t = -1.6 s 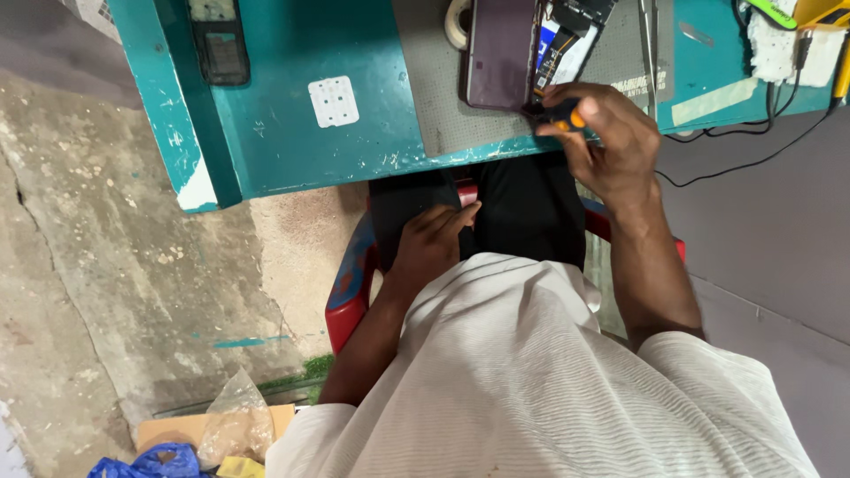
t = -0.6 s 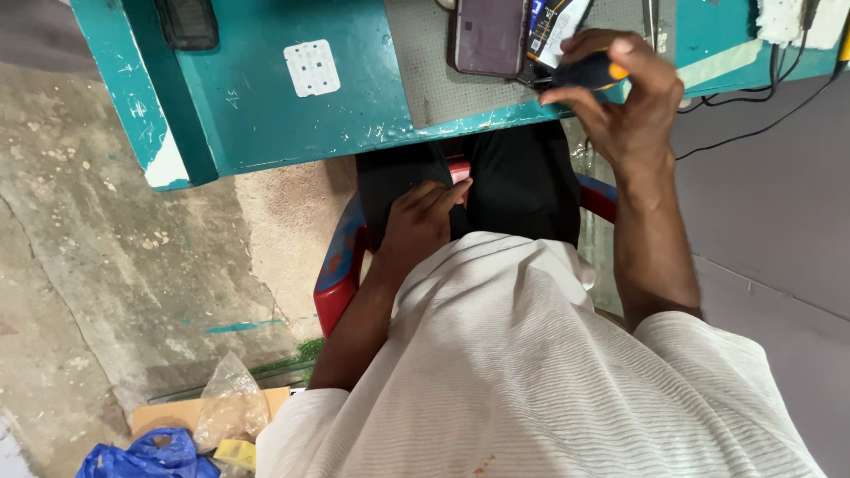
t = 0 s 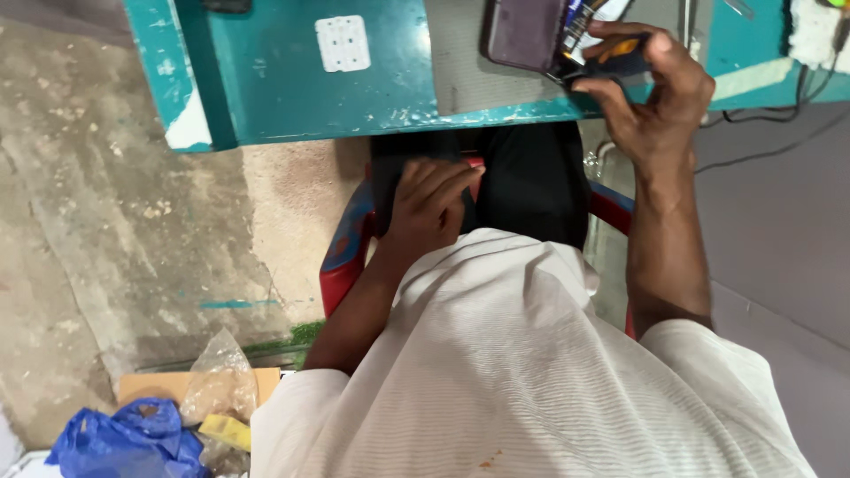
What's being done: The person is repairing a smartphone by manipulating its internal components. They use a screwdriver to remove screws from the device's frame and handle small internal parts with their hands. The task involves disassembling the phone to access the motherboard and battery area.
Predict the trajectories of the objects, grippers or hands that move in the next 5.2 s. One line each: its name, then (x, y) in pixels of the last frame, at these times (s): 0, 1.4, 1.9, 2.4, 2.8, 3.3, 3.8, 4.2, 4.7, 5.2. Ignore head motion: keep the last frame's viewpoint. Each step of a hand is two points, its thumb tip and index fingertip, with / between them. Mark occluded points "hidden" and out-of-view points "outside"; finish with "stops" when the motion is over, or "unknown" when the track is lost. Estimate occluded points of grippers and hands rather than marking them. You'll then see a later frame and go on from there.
black and orange screwdriver: (622, 57) (627, 40) (619, 51) (626, 64) (625, 72) (634, 65) stops
purple phone back cover: (523, 31) (523, 31) (523, 31) (523, 31) (532, 16) outside (518, 10) (527, 14) (519, 12) (547, 32)
right hand: (567, 85)/(653, 38) (578, 70)/(662, 11) (568, 78)/(658, 26) (594, 80)/(665, 49) (579, 89)/(664, 56) (589, 82)/(675, 45) (586, 72)/(672, 40) (587, 74)/(690, 33) (587, 73)/(686, 28) (569, 86)/(680, 39)

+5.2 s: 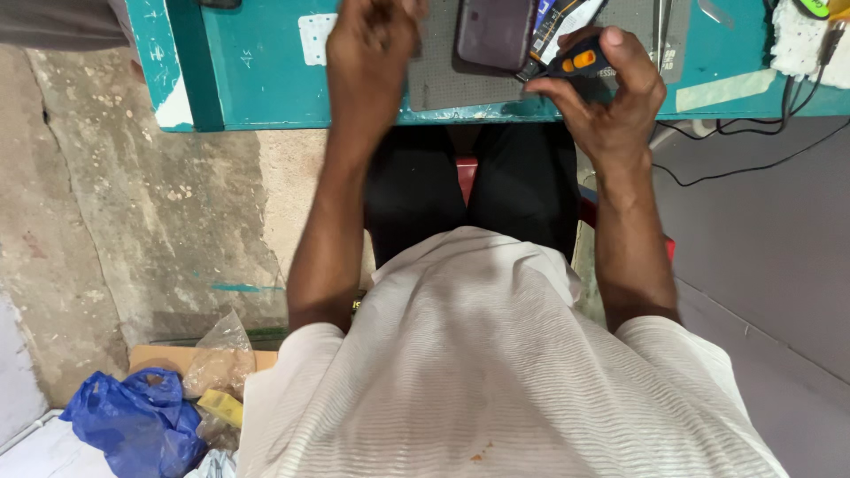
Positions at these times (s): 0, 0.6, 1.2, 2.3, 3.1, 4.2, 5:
black and orange screwdriver: (576, 58) (568, 61) (572, 67) outside outside (626, 191) (614, 190)
purple phone back cover: (495, 31) (484, 18) (487, 1) outside outside hidden hidden
left hand: (408, 18)/(409, 16) (473, 50)/(475, 44) (466, 2)/(462, 0) (474, 53)/(463, 45) (449, 9)/outside (499, 172)/(497, 159) (500, 171)/(493, 160)
right hand: (528, 84)/(608, 38) (539, 77)/(596, 38) (543, 79)/(598, 41) outside outside (591, 190)/(744, 207) (577, 191)/(719, 202)

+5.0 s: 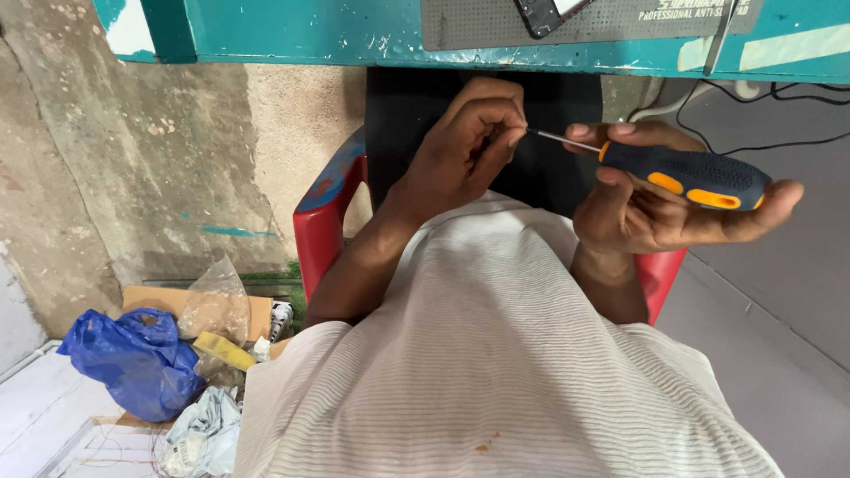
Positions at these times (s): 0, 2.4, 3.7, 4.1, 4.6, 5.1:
black and orange screwdriver: (660, 170) hidden outside outside outside outside
left hand: (522, 137)/(517, 123) outside (491, 170)/(503, 158) (482, 157)/(490, 146) (482, 152)/(491, 141) (473, 156)/(486, 143)
right hand: (615, 168)/(790, 195) outside outside outside outside outside

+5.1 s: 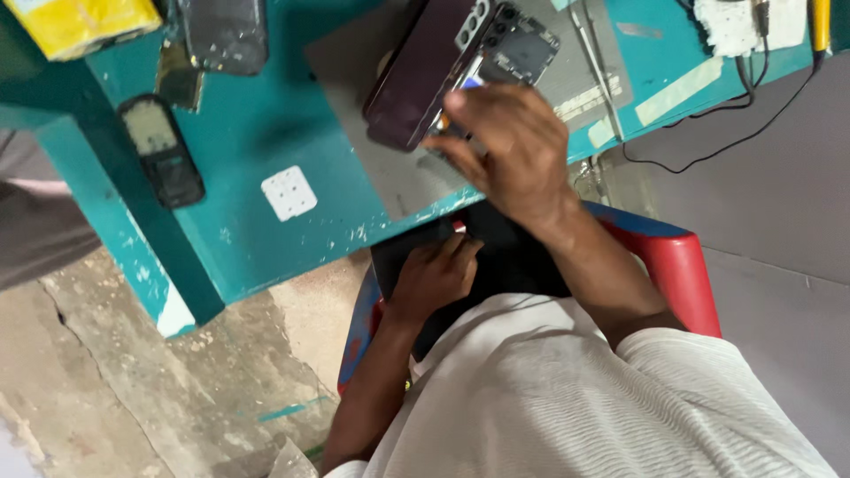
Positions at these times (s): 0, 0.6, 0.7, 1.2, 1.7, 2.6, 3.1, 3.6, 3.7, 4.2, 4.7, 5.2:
black and orange screwdriver: (458, 117) (445, 123) (440, 128) (445, 141) (453, 128) (450, 141) (448, 137) (452, 137) (440, 134) (460, 113) (431, 143) (415, 130)
left hand: (469, 258)/(474, 244) (465, 261)/(473, 245) (464, 262)/(472, 246) (461, 265)/(470, 248) (463, 266)/(472, 251) (460, 263)/(470, 252) (460, 263)/(469, 253) (467, 259)/(472, 252) (466, 259)/(471, 253) (461, 262)/(469, 249) (439, 290)/(445, 276) (432, 342)/(433, 318)
right hand: (422, 148)/(448, 97) (440, 157)/(427, 128) (442, 160)/(434, 124) (445, 163)/(437, 138) (451, 169)/(444, 137) (444, 169)/(442, 146) (454, 162)/(446, 143) (436, 167)/(460, 128) (449, 169)/(445, 141) (434, 156)/(450, 111) (439, 188)/(420, 147) (414, 151)/(404, 112)

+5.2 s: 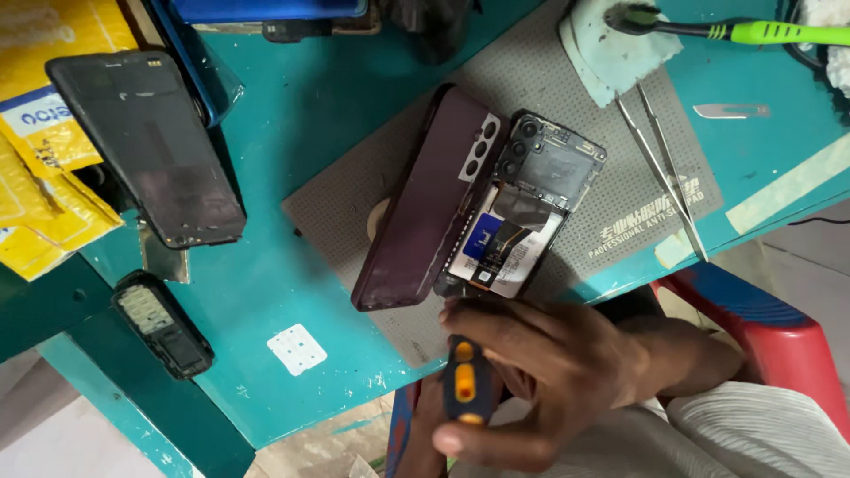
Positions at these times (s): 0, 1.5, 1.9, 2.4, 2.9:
black and orange screwdriver: (466, 372) (813, 198) (792, 210) (784, 179) (816, 180)
left hand: (489, 383)/(487, 358) (377, 259)/(376, 250) (384, 259)/(399, 247) (360, 250)/(365, 240) unknown
right hand: (463, 353)/(458, 420) (748, 217)/outside (741, 230)/outside (741, 201)/outside (779, 208)/outside

